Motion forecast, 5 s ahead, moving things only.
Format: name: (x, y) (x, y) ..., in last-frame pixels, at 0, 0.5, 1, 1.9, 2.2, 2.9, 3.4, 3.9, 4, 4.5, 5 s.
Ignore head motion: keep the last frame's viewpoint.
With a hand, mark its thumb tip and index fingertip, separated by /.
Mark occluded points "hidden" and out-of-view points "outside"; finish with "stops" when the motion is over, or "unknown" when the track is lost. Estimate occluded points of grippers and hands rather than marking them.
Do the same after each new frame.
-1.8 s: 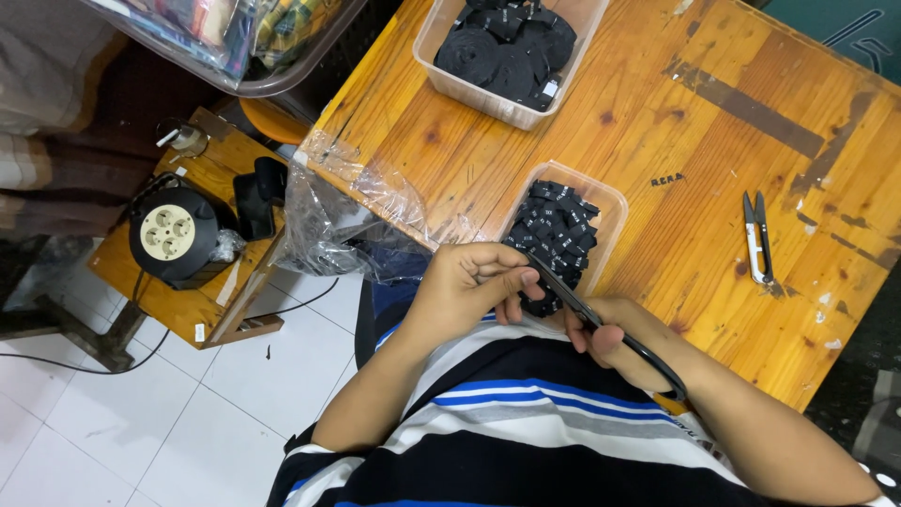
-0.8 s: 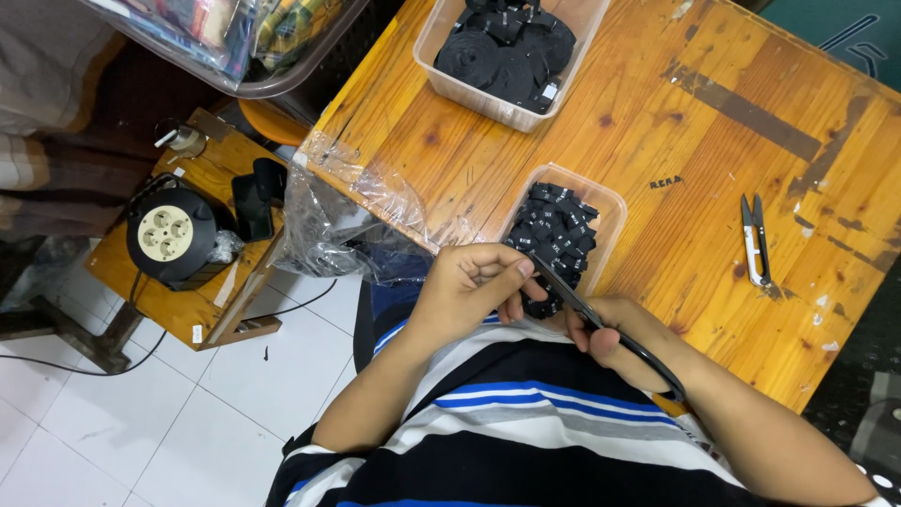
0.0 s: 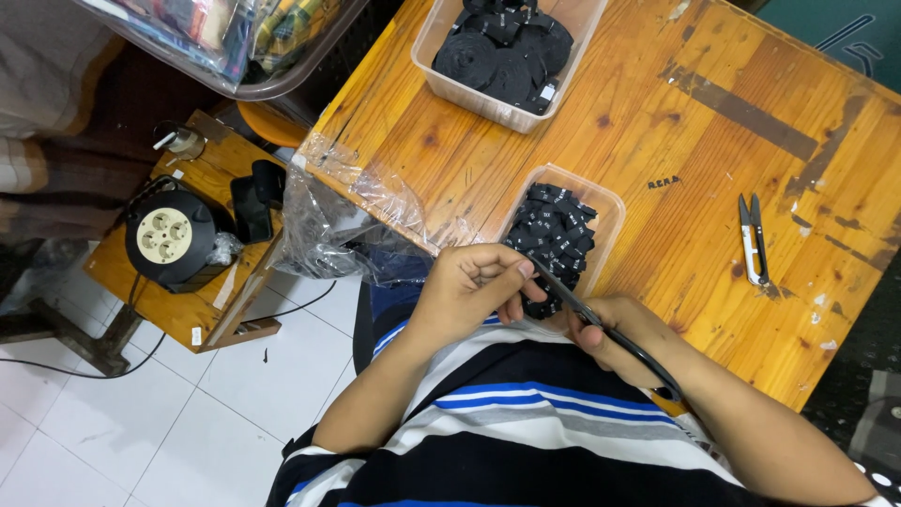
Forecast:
large black scissors: (597, 323) (623, 298) (633, 295) (604, 324) (600, 324) (598, 323) (597, 323) (596, 323) (596, 323) (646, 277) (635, 272)
black size-label ribbon strip: (534, 272) (569, 301) (511, 293) (535, 266) (531, 265) (532, 268) (532, 268) (505, 297) (498, 304) (455, 350) (450, 348)
left hand: (530, 268)/(543, 278) (567, 306)/(570, 320) (551, 293)/(558, 291) (533, 267)/(543, 270) (535, 269)/(545, 271) (536, 272)/(545, 278) (535, 273)/(545, 279) (536, 271)/(545, 276) (535, 271)/(544, 276) outside/(581, 486) (523, 466)/(565, 479)
right hand: (586, 329)/(586, 354) (572, 301)/(569, 292) (584, 338)/(583, 297) (577, 376)/(570, 344) (573, 377)/(568, 348) (566, 327)/(574, 355) (560, 327)/(573, 351) (559, 333)/(575, 352) (558, 335)/(573, 354) (634, 283)/(619, 300) (625, 275)/(612, 300)

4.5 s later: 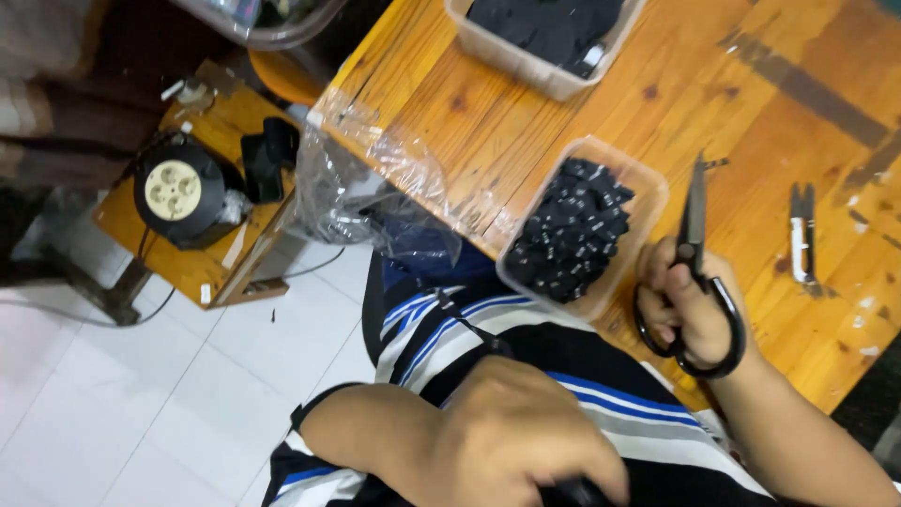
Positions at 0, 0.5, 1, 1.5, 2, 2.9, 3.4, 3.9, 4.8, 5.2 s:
large black scissors: (690, 263) (678, 258) (671, 258) (653, 269) (679, 262) (679, 266) (679, 266) (680, 263) (689, 255) (635, 327)
black size-label ribbon strip: (486, 338) (477, 334) (470, 306) (585, 257) (598, 274) (602, 267) (595, 273) (594, 273) (550, 280) (525, 266)
left hand: outside/(619, 494) (560, 473)/(598, 483) (600, 500)/(598, 414) (568, 273)/(582, 226) (584, 286)/(596, 282) (582, 277)/(602, 271) (605, 282)/(617, 271) (605, 284)/(616, 273) (594, 277)/(601, 267) (574, 254)/(574, 245)
right hand: (678, 270)/(655, 286) (667, 260)/(647, 286) (651, 265)/(641, 283) (619, 277)/(607, 265) (637, 264)/(631, 263) (632, 273)/(624, 263) (628, 271)/(624, 261) (629, 266)/(623, 256) (650, 248)/(639, 244) (627, 416)/(591, 332)

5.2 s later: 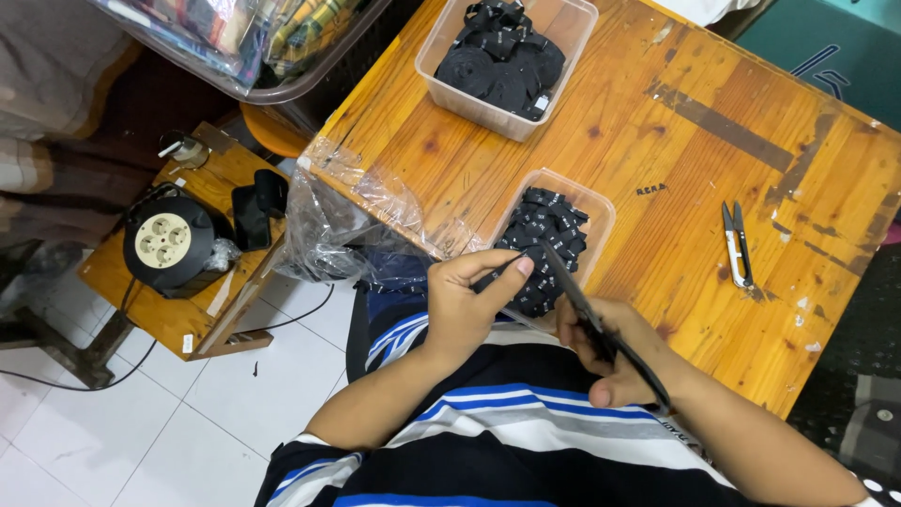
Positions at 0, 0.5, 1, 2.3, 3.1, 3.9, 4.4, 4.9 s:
large black scissors: (594, 327) (587, 328) (581, 324) (573, 316) (575, 317) (620, 284) (646, 270) (666, 266)
black size-label ribbon strip: (493, 275) (491, 273) (487, 273) (484, 273) (484, 272) (539, 287) (511, 289) (483, 250)
left hand: (533, 261)/(533, 254) (524, 258)/(526, 254) (520, 254)/(523, 254) (518, 256)/(521, 256) (518, 256)/(521, 255) (557, 282)/(562, 282) (551, 288)/(555, 281) (509, 243)/(508, 234)
right hand: (591, 405)/(559, 338) (587, 411)/(553, 344) (578, 324)/(548, 342) (577, 309)/(553, 348) (574, 307)/(555, 349) (583, 287)/(572, 276) (602, 269)/(603, 258) (638, 256)/(660, 245)

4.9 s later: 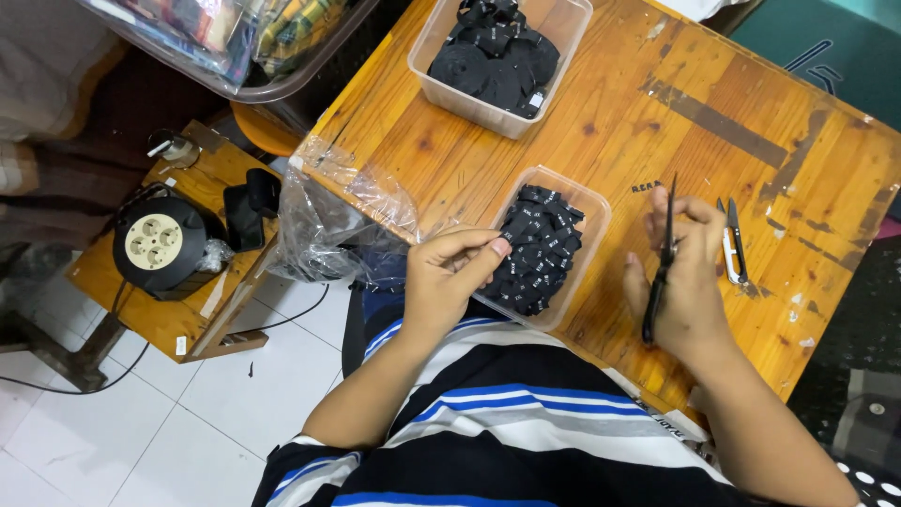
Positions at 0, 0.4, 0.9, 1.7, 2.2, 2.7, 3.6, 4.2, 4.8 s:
large black scissors: (663, 265) (663, 249) (629, 262) (571, 300) stops
black size-label ribbon strip: (479, 251) (472, 254) (464, 250) (501, 243) (503, 245) stops
right hand: (635, 254)/(657, 243) (627, 256)/(660, 218) (600, 290)/(615, 224) (580, 318)/(552, 310) (579, 315)/(559, 309) (574, 316)/(553, 307) (574, 320)/(554, 310) (572, 322)/(555, 314) (567, 323)/(551, 312)

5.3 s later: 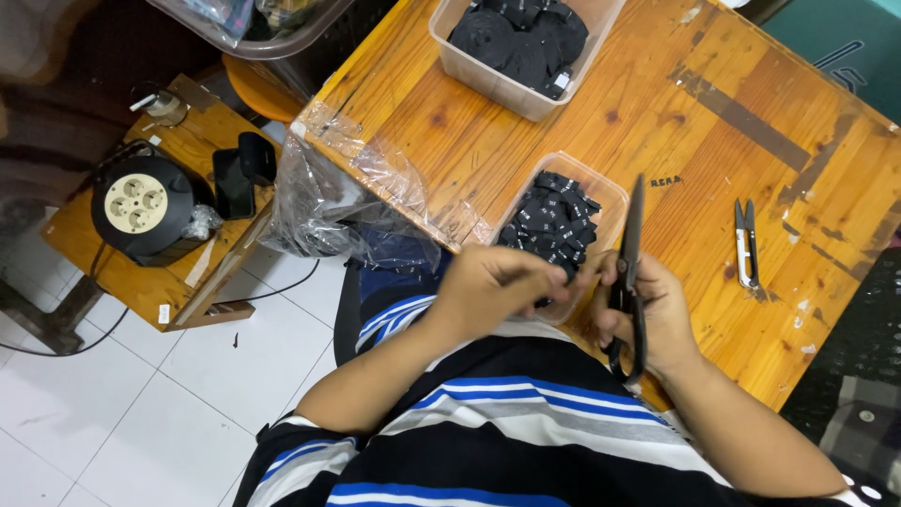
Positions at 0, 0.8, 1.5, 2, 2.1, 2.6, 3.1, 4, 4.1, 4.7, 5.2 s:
large black scissors: (626, 284) (643, 279) (596, 304) (588, 300) (587, 300) (589, 300) (587, 299) (615, 293) (616, 293) (689, 249) (646, 260)
black size-label ribbon strip: (520, 276) (513, 265) (538, 246) (537, 247) (536, 248) (536, 247) (535, 247) (576, 291) (578, 292) (587, 259) (606, 252)
left hand: (556, 279)/(565, 279) (548, 267)/(553, 253) (534, 248)/(539, 242) (534, 251)/(538, 245) (533, 250)/(537, 245) (533, 250)/(536, 245) (532, 250)/(535, 247) (574, 298)/(581, 298) (576, 297)/(582, 302) (567, 289)/(579, 279) (562, 303)/(593, 268)
right hand: (591, 316)/(604, 282) (623, 308)/(621, 277) (601, 324)/(570, 325) (582, 311)/(566, 330) (582, 310)/(567, 330) (578, 309)/(575, 335) (569, 310)/(578, 334) (574, 304)/(581, 288) (574, 298)/(577, 289) (671, 244)/(657, 240) (597, 268)/(619, 261)

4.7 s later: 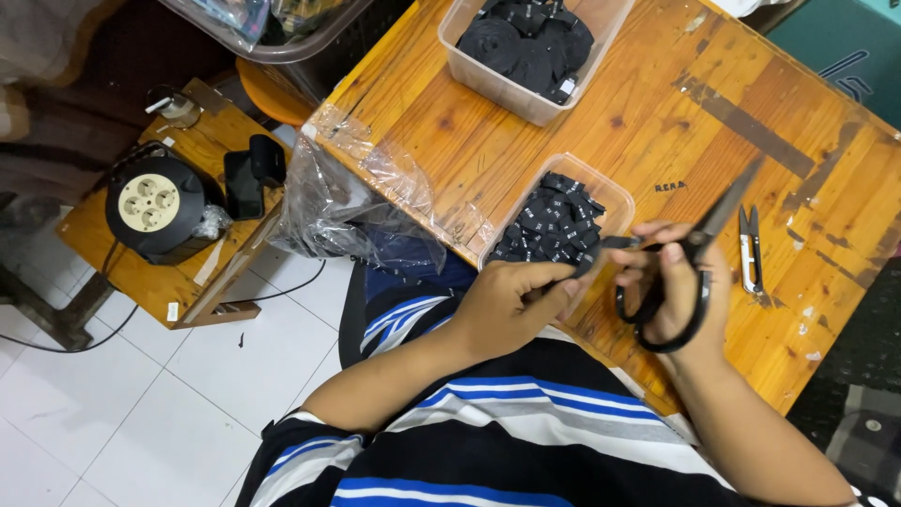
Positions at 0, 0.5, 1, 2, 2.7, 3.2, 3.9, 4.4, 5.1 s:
large black scissors: (690, 251) (648, 262) (679, 262) (599, 315) (596, 312) (592, 310) stops
black size-label ribbon strip: (588, 261) (608, 253) (587, 284) (497, 247) (514, 267) stops
left hand: (569, 289)/(580, 279) (563, 302)/(595, 268) (567, 302)/(577, 282) (532, 233)/(543, 239) (544, 259)/(553, 270) stops
right hand: (672, 246)/(658, 242) (599, 269)/(620, 263) (629, 260)/(655, 258) (662, 347)/(562, 333) (626, 316)/(558, 334) (614, 310)/(560, 334) (606, 323)/(555, 328) (602, 310)/(574, 344) (590, 306)/(578, 347)

